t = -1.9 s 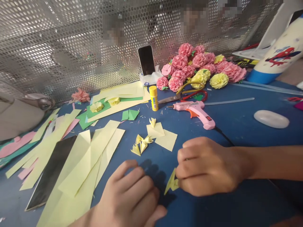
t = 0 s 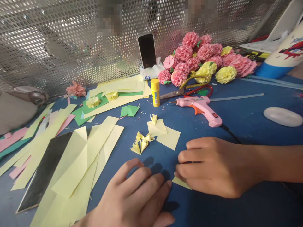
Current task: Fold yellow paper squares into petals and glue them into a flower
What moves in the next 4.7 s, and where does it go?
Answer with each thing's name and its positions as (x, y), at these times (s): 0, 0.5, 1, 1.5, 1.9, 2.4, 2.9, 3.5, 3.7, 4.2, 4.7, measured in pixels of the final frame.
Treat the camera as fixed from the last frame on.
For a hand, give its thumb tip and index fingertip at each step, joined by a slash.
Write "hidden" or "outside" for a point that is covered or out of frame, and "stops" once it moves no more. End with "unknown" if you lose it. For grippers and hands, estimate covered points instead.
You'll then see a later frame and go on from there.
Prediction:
folded yellow paper petal: (180, 182) (182, 181) (182, 178) (177, 170) (175, 170) (175, 170) (175, 170) (175, 169) (174, 167) (174, 166) (166, 159)
left hand: (174, 211)/(170, 184) (179, 223)/(174, 184) (180, 214)/(175, 182) (178, 222)/(176, 182) (177, 214)/(178, 181) (177, 210)/(180, 182) (178, 209)/(180, 181) (174, 205)/(179, 182) (176, 205)/(179, 181) (179, 209)/(181, 183) (178, 203)/(174, 174)
right hand: (186, 182)/(195, 181) (187, 176)/(196, 180) (190, 185)/(200, 189) (186, 167)/(191, 176) (178, 169)/(180, 170) (175, 165)/(180, 167) (177, 164)/(181, 168) (179, 161)/(176, 163) (187, 179)/(191, 178) (184, 164)/(186, 168) (175, 144)/(162, 137)

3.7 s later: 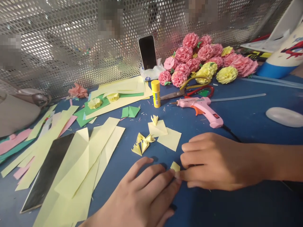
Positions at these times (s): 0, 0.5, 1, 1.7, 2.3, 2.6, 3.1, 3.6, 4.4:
folded yellow paper petal: (175, 168) (175, 167) (167, 160) (155, 152) (146, 146) stops
yellow paper square: (158, 129) (158, 129) (158, 129) (157, 128) (176, 181) (174, 177) (173, 176) (173, 173) (173, 173)
left hand: (177, 207)/(180, 182) (180, 210)/(182, 184) (179, 204)/(175, 175) (162, 173)/(158, 158) (163, 196)/(163, 201) (169, 207)/(169, 203) (167, 202)/(176, 195) (172, 197)/(172, 181) (174, 199)/(172, 181)
right hand: (189, 181)/(192, 179) (185, 165)/(187, 169) (176, 145)/(162, 138) (176, 149)/(166, 134) (197, 193)/(199, 185) (184, 186)/(189, 177) (181, 171)/(180, 169) (181, 163)/(178, 166) (179, 161)/(176, 168)

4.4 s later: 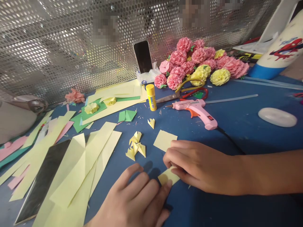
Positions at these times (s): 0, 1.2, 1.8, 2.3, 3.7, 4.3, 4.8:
yellow paper square: (169, 177) (169, 181) (164, 182) (170, 189) (169, 193) (172, 194) (166, 192)
left hand: (169, 205)/(168, 185) outside/(167, 198) (157, 201)/(163, 199) (156, 194)/(166, 191) (156, 213)/(165, 208) (153, 213)/(162, 207) (164, 187)/(165, 190)
right hand: (175, 165)/(172, 172) (171, 183)/(172, 167) (171, 183)/(175, 189) (178, 174)/(174, 184) (186, 207)/(183, 194) (183, 196)/(198, 191) (176, 182)/(178, 182)

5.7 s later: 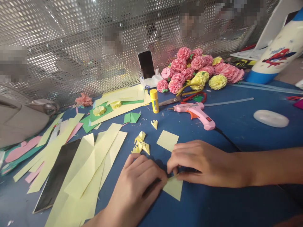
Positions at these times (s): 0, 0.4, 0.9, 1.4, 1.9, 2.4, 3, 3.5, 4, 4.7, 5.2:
yellow paper square: (174, 187) (172, 185) (171, 178) (174, 184) (174, 185) (173, 183) (172, 183) (171, 170) (174, 175) stops
left hand: (161, 176)/(165, 183) (166, 176)/(166, 179) (161, 172)/(162, 178) (163, 183)/(172, 184) (162, 184)/(171, 183) (158, 186)/(168, 185) (152, 188)/(158, 185) (160, 186)/(167, 182) (159, 198)/(170, 192) (161, 186)/(170, 179) (159, 189)/(168, 178)
right hand: (177, 175)/(175, 175) (173, 173)/(174, 176) (172, 169)/(176, 170) (183, 176)/(177, 179) (185, 177)/(179, 180) (185, 189)/(194, 183) (180, 188)/(185, 172) (178, 168)/(186, 172) (174, 177)/(177, 171) (184, 182)/(186, 183) (180, 181)/(177, 172)

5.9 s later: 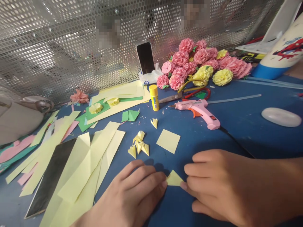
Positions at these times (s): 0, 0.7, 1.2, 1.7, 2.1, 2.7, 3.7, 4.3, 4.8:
yellow paper square: (174, 180) (182, 187) (183, 184) (179, 180) (181, 180) (178, 175) (177, 176) (177, 176) (174, 172)
left hand: (161, 197)/(170, 188) outside/(192, 220) (171, 203)/(178, 190) (165, 196)/(172, 188) (167, 205)/(175, 189) (168, 212)/(178, 186) (167, 211)/(181, 189) (170, 206)/(181, 188) (164, 213)/(184, 198)
right hand: (194, 206)/(210, 206) (178, 176)/(180, 182) (179, 174)/(185, 178) (189, 182)/(195, 185) (194, 186)/(208, 193) (183, 170)/(188, 176) (181, 171)/(183, 175) (182, 173)/(182, 176) (193, 181)/(201, 189)

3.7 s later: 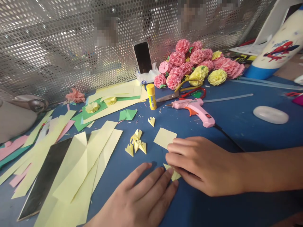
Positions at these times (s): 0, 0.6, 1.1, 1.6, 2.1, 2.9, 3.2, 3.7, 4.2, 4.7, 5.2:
yellow paper square: (173, 173) (173, 172) (171, 169) (174, 172) (172, 174) (178, 176) (177, 178) (179, 182) (178, 181) stops
left hand: (164, 207)/(177, 185) (167, 201)/(178, 184) (161, 209)/(180, 193) (164, 212)/(178, 196) (150, 194)/(163, 181) (168, 204)/(178, 189) (169, 201)/(179, 186) (165, 194)/(173, 184) (162, 191)/(170, 183) (159, 194)/(169, 183) (161, 192)/(170, 183)
right hand: (177, 168)/(180, 171) (178, 170)/(179, 172) (188, 176)/(197, 184) (176, 164)/(179, 167) (183, 175)/(190, 180) (181, 169)/(182, 166) (173, 177)/(177, 170) (173, 175)/(181, 174) (182, 166)/(186, 177) (186, 182)/(187, 184) (191, 190)/(205, 196)

